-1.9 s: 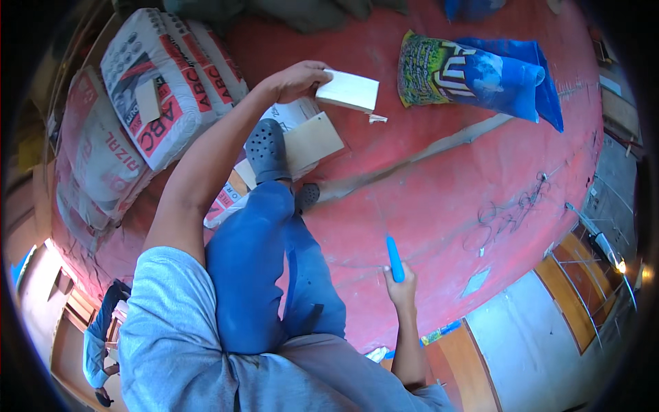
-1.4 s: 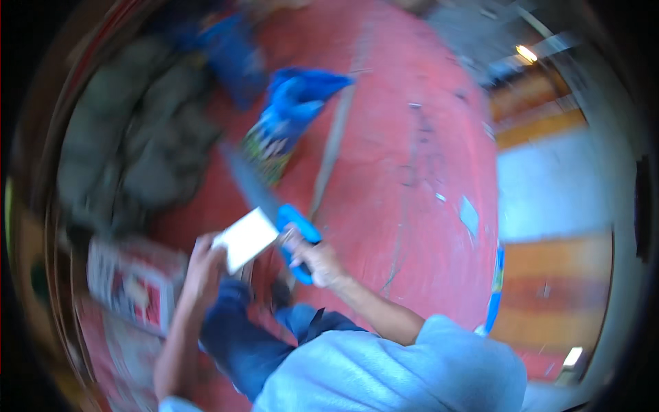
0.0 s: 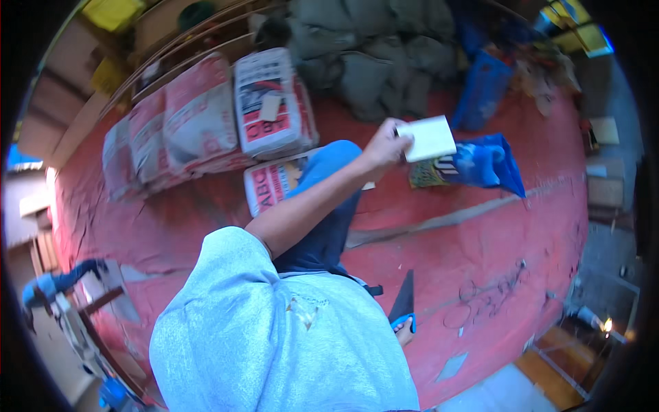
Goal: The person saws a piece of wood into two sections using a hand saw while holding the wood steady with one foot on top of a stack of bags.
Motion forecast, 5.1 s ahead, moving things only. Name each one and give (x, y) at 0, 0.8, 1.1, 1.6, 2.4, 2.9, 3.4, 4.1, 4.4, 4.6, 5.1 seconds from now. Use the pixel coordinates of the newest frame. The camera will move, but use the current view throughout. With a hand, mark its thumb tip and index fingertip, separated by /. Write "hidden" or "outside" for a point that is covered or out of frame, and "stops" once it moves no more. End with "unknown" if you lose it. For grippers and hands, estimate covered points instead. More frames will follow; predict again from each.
hand saw with blue handle: (404, 304) (403, 288) (401, 289) (371, 298) (367, 308) (365, 314) (360, 302) (408, 258) (379, 282) (361, 304) (354, 307)
long pale wooden plank: (371, 186) (371, 186) (371, 186) (371, 186) (371, 186) (371, 186) (371, 186) (371, 186) (371, 186) (371, 186) (347, 179)
small pale wooden block: (427, 139) (262, 125) stops
left hand: (411, 138)/(409, 132) (263, 157)/(262, 165) (284, 182)/(283, 188) (370, 87)/(364, 74) (426, 232)/(431, 223) (391, 208)/(393, 201) (350, 238)/(347, 226) (363, 264)/(372, 235) (354, 258)/(357, 225) (359, 221)/(344, 195) (332, 201)/(334, 169)
right hand: (413, 319)/(408, 322) (413, 308)/(410, 316) (406, 305)/(402, 312) (368, 303)/(363, 308) (367, 319)/(362, 323) (361, 321)/(359, 326) (362, 319)/(360, 324) (403, 278)/(402, 282) (378, 297)/(377, 302) (363, 315)/(361, 321) (357, 328)/(356, 331)

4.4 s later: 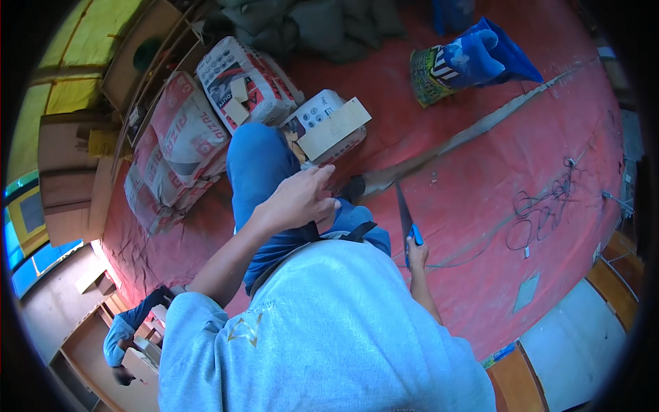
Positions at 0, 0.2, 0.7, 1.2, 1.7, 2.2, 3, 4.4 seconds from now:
hand saw with blue handle: (408, 221) (398, 250) (390, 255) (398, 247) (406, 221) (412, 138) (355, 107) (362, 124)
long pale wooden plank: (334, 129) (334, 129) (338, 127) (343, 123) stops
left hand: (338, 204)/(334, 167) (349, 163)/(329, 143) (333, 154)/(323, 123) (334, 148)/(327, 115) (328, 144)/(325, 138) (339, 80)/(333, 79) (347, 109)/(344, 105) (346, 111)/(345, 106)
right hand: (411, 238)/(411, 243) (402, 261)/(402, 268) (397, 277)/(397, 281) (401, 269)/(401, 273) (411, 239)/(411, 244) (414, 182)/(419, 191) (362, 131)/(371, 136) (372, 157)/(377, 160)

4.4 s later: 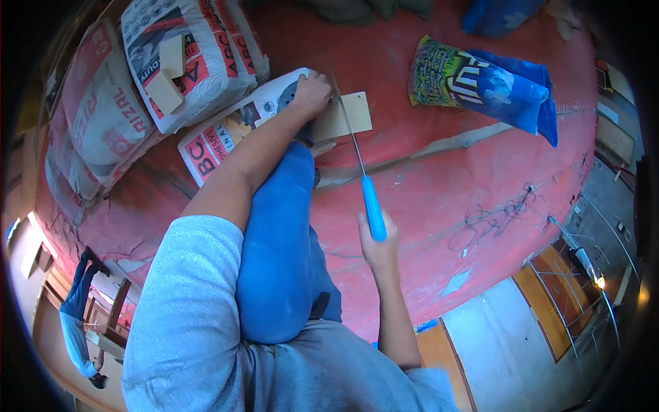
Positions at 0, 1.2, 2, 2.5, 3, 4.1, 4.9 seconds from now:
hand saw with blue handle: (358, 157) (351, 86) (345, 92) (359, 168) (353, 148) (368, 180) (357, 157)
right hand: (363, 217)/(369, 221) (354, 130)/(359, 137) (344, 130)/(350, 133) (367, 234)/(372, 235) (361, 206)/(367, 210) (371, 248)/(376, 252) (365, 219)/(370, 221)

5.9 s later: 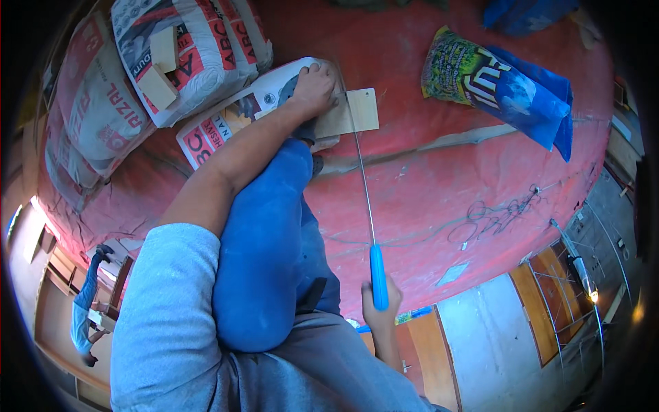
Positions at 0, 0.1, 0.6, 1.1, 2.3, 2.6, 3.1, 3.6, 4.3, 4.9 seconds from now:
hand saw with blue handle: (367, 201) (372, 206) (355, 128) (357, 125) (353, 126) (367, 200) (354, 118) (360, 160) (365, 191) (361, 158)
right hand: (366, 277)/(372, 279) (370, 276)/(375, 279) (353, 175)/(358, 175) (357, 178)/(361, 181) (355, 172)/(360, 173) (364, 270)/(370, 269) (354, 166)/(358, 166) (363, 223)/(367, 222) (363, 256)/(367, 258) (360, 216)/(366, 217)

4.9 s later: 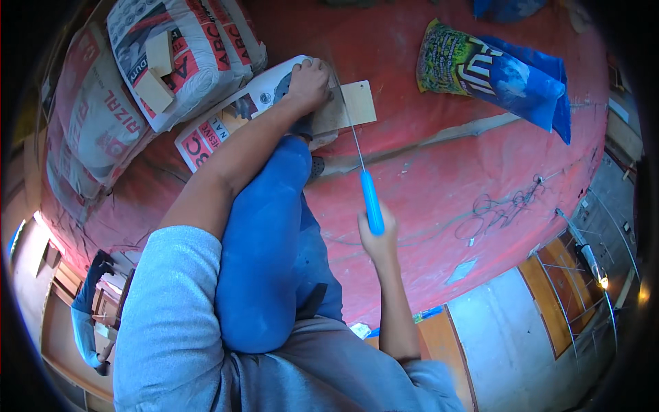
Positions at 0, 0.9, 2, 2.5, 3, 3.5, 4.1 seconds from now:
hand saw with blue handle: (358, 150) (364, 172) (360, 162) (363, 166) (338, 72) (372, 196) (364, 163)
right hand: (362, 209)/(368, 210) (363, 235)/(368, 232) (366, 218)/(370, 214) (370, 230)/(376, 232) (336, 106)/(342, 105) (380, 265)/(384, 264) (370, 227)/(375, 227)

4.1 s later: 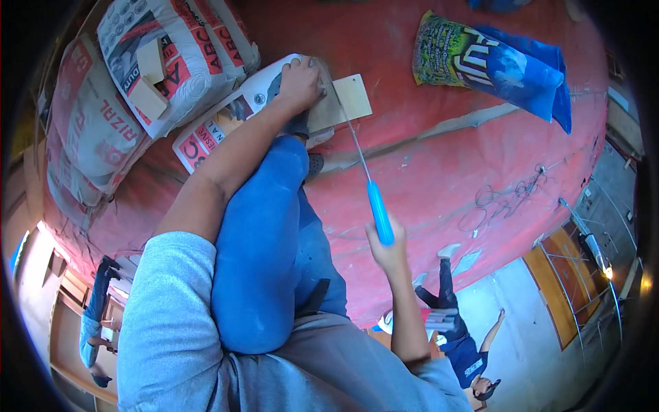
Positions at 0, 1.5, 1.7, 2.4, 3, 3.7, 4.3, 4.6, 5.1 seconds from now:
hand saw with blue handle: (362, 160) (345, 109) (373, 196) (366, 162) (336, 80) (330, 86) (373, 185) (340, 102) (369, 177)
right hand: (370, 224)/(375, 224) (350, 157)/(355, 154) (380, 266)/(384, 263) (377, 226)/(382, 224) (338, 117)/(344, 115) (337, 122)/(343, 120) (384, 250)/(387, 242) (346, 147)/(351, 144) (383, 240)/(387, 237)

